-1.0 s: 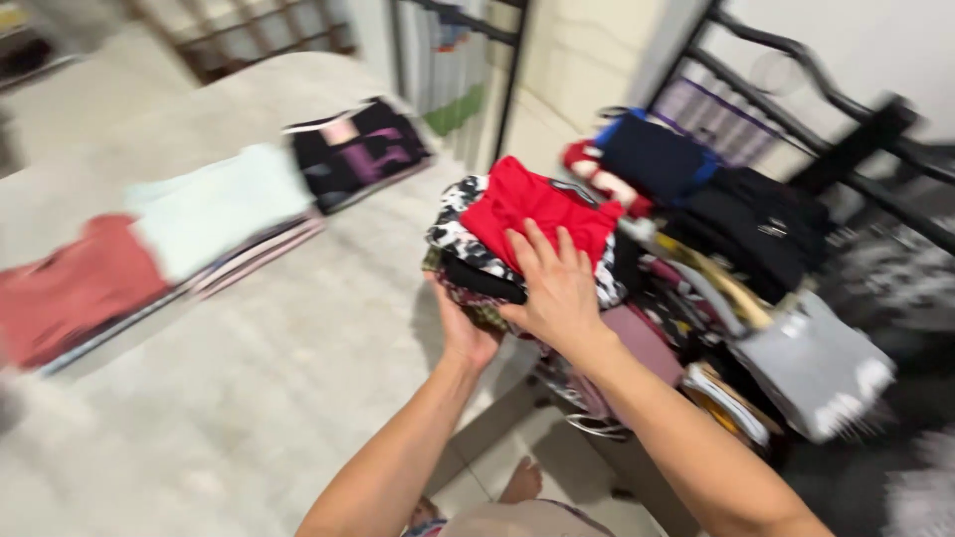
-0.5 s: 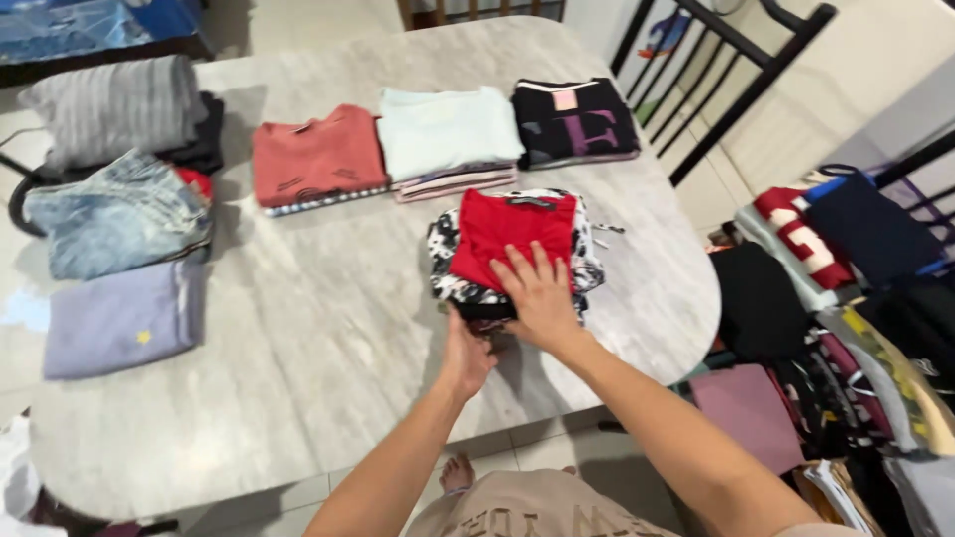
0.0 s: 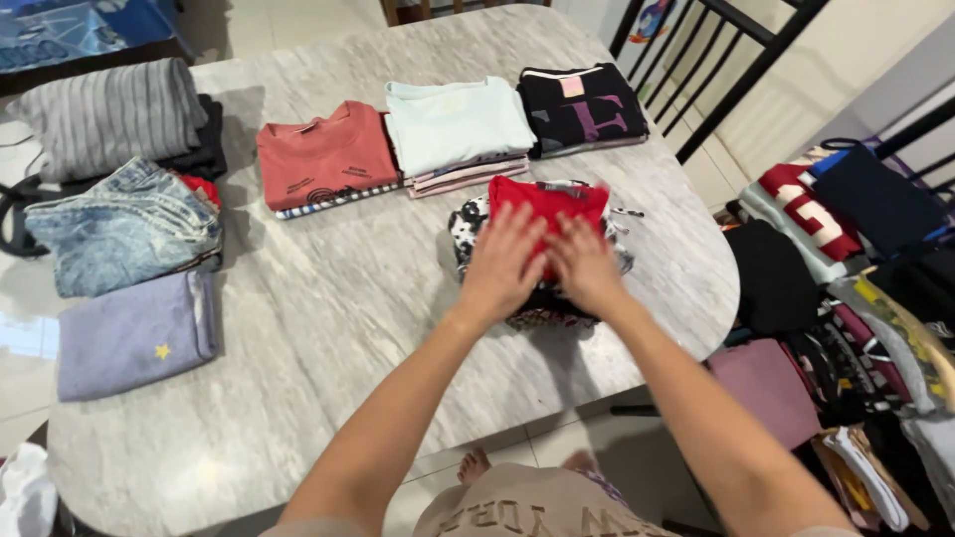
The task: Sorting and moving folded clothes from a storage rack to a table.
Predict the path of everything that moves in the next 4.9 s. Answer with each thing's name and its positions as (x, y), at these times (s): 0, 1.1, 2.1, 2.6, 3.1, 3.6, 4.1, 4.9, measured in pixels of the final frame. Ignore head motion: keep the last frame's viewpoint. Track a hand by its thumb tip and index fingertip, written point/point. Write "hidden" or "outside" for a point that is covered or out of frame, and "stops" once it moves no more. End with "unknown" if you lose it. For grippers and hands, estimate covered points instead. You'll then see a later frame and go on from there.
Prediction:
folded clothes stack with red top: (540, 246) (559, 256) (566, 255) (553, 260) (560, 259) (552, 248) (502, 265) (307, 297)
left hand: (542, 259)/(538, 220) (566, 273)/(572, 228) (562, 214)/(573, 182) (554, 291)/(564, 234) (568, 331)/(579, 257) (496, 239)/(481, 250) (466, 276)/(465, 277) (245, 299)/(277, 309)
right hand: (551, 254)/(551, 229) (604, 252)/(600, 230) (601, 257)/(589, 231) (595, 301)/(588, 260) (650, 277)/(645, 251) (592, 235)/(580, 239) (542, 246)/(535, 247) (349, 283)/(355, 295)

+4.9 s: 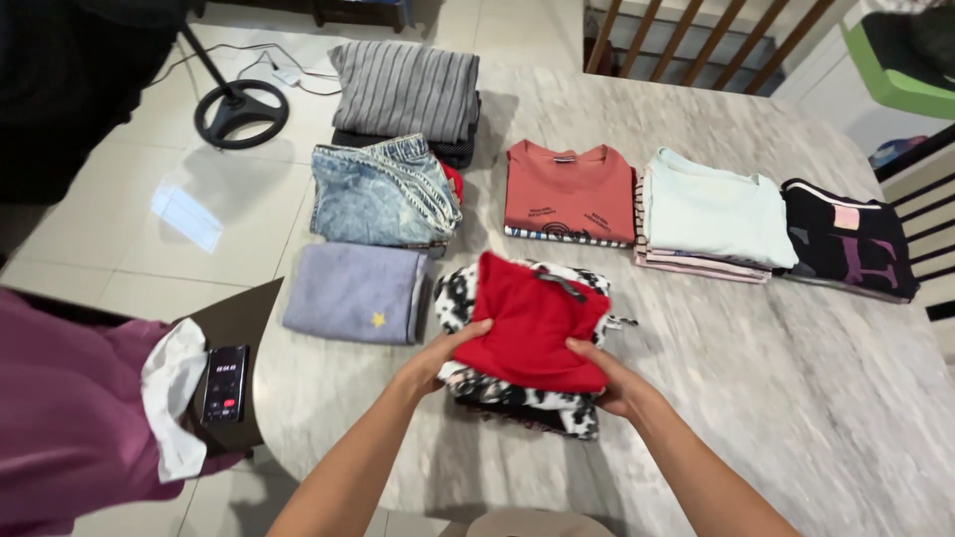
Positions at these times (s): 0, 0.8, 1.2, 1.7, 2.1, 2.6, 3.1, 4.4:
folded clothes stack with red top: (527, 340) (729, 224) (610, 73) (538, 134) (534, 113) (537, 121) (537, 121) hidden
folded stack with coral T-shirt on top: (570, 194) (558, 203) (546, 221) (542, 215) (540, 211) (547, 209) (569, 247) hidden
left hand: (485, 325)/(486, 335) (588, 234)/(583, 194) (571, 262)/(562, 218) (571, 257)/(560, 215) (572, 256)/(561, 213) (573, 252)/(562, 211) (683, 343)/(690, 319) outside
right hand: (571, 343)/(556, 348) (700, 191)/(681, 189) (651, 84)/(626, 90) (574, 121)/(603, 112) (507, 138)/(545, 102) (577, 169)/(602, 138) (856, 406)/(833, 388) outside

